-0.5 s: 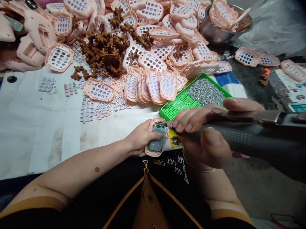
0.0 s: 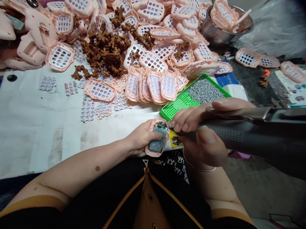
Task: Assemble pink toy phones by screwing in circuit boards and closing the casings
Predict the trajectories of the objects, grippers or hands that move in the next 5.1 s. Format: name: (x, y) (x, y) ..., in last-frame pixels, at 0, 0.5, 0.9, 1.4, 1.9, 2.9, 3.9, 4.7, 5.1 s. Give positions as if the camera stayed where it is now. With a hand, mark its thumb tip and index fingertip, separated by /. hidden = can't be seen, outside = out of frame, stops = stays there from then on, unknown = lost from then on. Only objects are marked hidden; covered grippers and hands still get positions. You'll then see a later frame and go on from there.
pink phone back casing with green circuit board: (157, 138) (158, 138) (158, 138) (159, 136) (157, 135) (157, 135) (158, 136) (150, 148) (149, 148)
grey electric screwdriver: (249, 135) (266, 137) outside outside (274, 195) (270, 205) (275, 213) hidden hidden
left hand: (169, 137)/(166, 126) (168, 139)/(167, 127) (167, 138)/(165, 128) (169, 136)/(165, 126) (166, 137)/(165, 124) (165, 137)/(165, 124) (165, 138)/(166, 125) (161, 152)/(160, 136) (162, 146)/(160, 137)
right hand: (198, 132)/(181, 131) (206, 129)/(194, 128) (253, 100)/(271, 89) (236, 94)/(249, 83) (227, 188)/(253, 162) (217, 192)/(232, 175) (202, 188)/(211, 175) (199, 181)/(194, 144) (181, 158)/(198, 126)

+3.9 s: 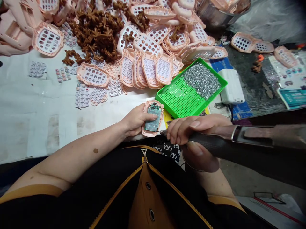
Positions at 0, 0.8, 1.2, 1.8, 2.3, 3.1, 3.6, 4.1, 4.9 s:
pink phone back casing with green circuit board: (153, 118) (145, 128) (144, 129) (145, 129) (145, 128) (145, 129) (134, 148) (93, 111) (74, 107)
grey electric screwdriver: (246, 148) hidden hidden (234, 115) hidden hidden (281, 144) (213, 142) (213, 142)
left hand: (160, 119)/(161, 107) (155, 131)/(155, 117) (156, 124)/(155, 118) (155, 117)/(152, 120) (154, 117)/(153, 117) (156, 118)/(153, 120) (141, 142)/(152, 138) (94, 116)/(104, 103) (72, 105)/(83, 97)
right hand: (189, 147)/(197, 131) (182, 127)/(181, 102) (169, 116)/(186, 88) (153, 109)/(164, 90) (163, 109)/(178, 86) (156, 113)/(162, 98) (252, 126)/(266, 97) unknown

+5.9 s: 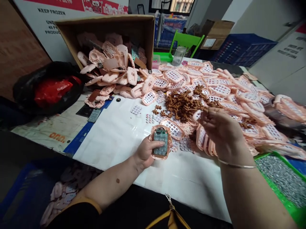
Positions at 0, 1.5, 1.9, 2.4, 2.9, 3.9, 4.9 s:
pink phone back casing with green circuit board: (160, 142) (183, 178) (182, 182) (181, 183) (182, 185) (183, 192) (177, 169)
brown plastic antler piece: (203, 115) (205, 165) (197, 163) (190, 167) (193, 166) (196, 176) (184, 149)
pink phone front casing with keypad: (244, 148) (244, 148) (244, 148) (244, 148) (244, 148) (244, 148) (253, 149)
left hand: (166, 144)/(167, 137) (192, 182)/(190, 173) (193, 188)/(191, 171) (192, 188)/(190, 174) (192, 192)/(192, 181) (193, 198)/(191, 184) (185, 174)/(185, 164)
right hand: (208, 112)/(206, 117) (217, 171)/(211, 162) (206, 171)/(204, 164) (197, 173)/(198, 170) (198, 176)/(199, 173) (193, 173)/(192, 169) (242, 152)/(237, 154)

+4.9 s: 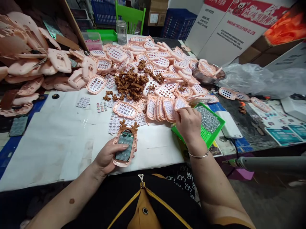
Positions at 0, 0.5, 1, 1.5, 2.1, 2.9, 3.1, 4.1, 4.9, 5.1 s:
pink phone back casing with green circuit board: (125, 146) (127, 144) (125, 147) (133, 149) (128, 142) (129, 158) (129, 160) (130, 157) (133, 160) (130, 153)
brown plastic antler piece: (129, 127) (128, 122) (127, 125) (136, 127) (125, 122) (129, 130) (129, 131) (130, 129) (136, 132) (132, 126)
pink phone front casing with keypad: (182, 106) (147, 137) (144, 152) (147, 156) (153, 145) (150, 147) stops
left hand: (130, 147)/(134, 139) (130, 145)/(133, 137) (128, 147)/(132, 139) (136, 151)/(141, 143) (118, 132)/(132, 129) (114, 146)/(139, 137) (113, 148)/(139, 138) (121, 150)/(140, 141) (122, 155)/(142, 141) (131, 149)/(135, 137)
right hand: (175, 112)/(175, 114) (150, 159)/(146, 159) (152, 171)/(154, 151) (154, 146)/(136, 160) (162, 147)/(146, 142) (159, 151)/(141, 140) (161, 151)/(142, 139) (160, 151)/(144, 141) (161, 152)/(144, 137) (160, 152)/(144, 138)

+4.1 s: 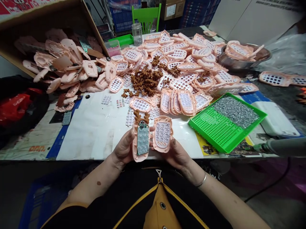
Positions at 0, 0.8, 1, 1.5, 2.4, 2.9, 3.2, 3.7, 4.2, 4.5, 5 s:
pink phone back casing with green circuit board: (142, 141) (144, 143) (142, 137) (148, 137) (157, 138) (157, 137) (157, 137) (156, 139) (164, 140) (165, 143) (168, 142)
brown plastic antler piece: (142, 116) (147, 119) (144, 114) (150, 116) (159, 118) (154, 126) (153, 127) (154, 132) (162, 133) (163, 138) (166, 134)
pink phone front casing with keypad: (163, 134) (163, 135) (162, 134) (159, 130) (164, 138) (160, 138) (159, 137) (159, 138) (167, 139) (169, 141) (172, 140)
left hand: (133, 131)/(152, 129) (134, 135)/(153, 129) (142, 131)/(148, 126) unknown
right hand: (172, 139)/(157, 131) (173, 140)/(157, 127) (171, 140)/(157, 129) (154, 143)/(154, 124) (158, 152)/(152, 135) (162, 140)/(158, 134) (162, 141)/(157, 131) (162, 143)/(159, 131) (170, 145)/(166, 136) (171, 149)/(168, 138) (177, 145)/(173, 138)

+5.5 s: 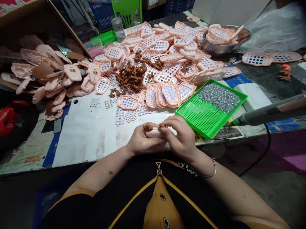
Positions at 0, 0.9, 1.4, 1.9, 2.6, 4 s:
pink phone back casing with green circuit board: (155, 134) (164, 133) (163, 132) (161, 130) (136, 120) (149, 138)
brown plastic antler piece: (155, 127) (172, 125) (171, 125) (173, 122) (126, 104) (147, 131)
pink phone front casing with keypad: (155, 132) (164, 131) (163, 131) (161, 132) (136, 123) (149, 139)
left hand: (167, 141)/(161, 131) (166, 138)/(167, 127) (162, 133)/(166, 124) (158, 135)/(158, 125) (134, 123)/(141, 118) (161, 146)/(159, 142)
right hand: (160, 129)/(158, 129) (167, 132)/(169, 126) (166, 129)/(168, 125) (169, 124)/(164, 120) (139, 133)/(142, 116) (154, 131)/(155, 135)

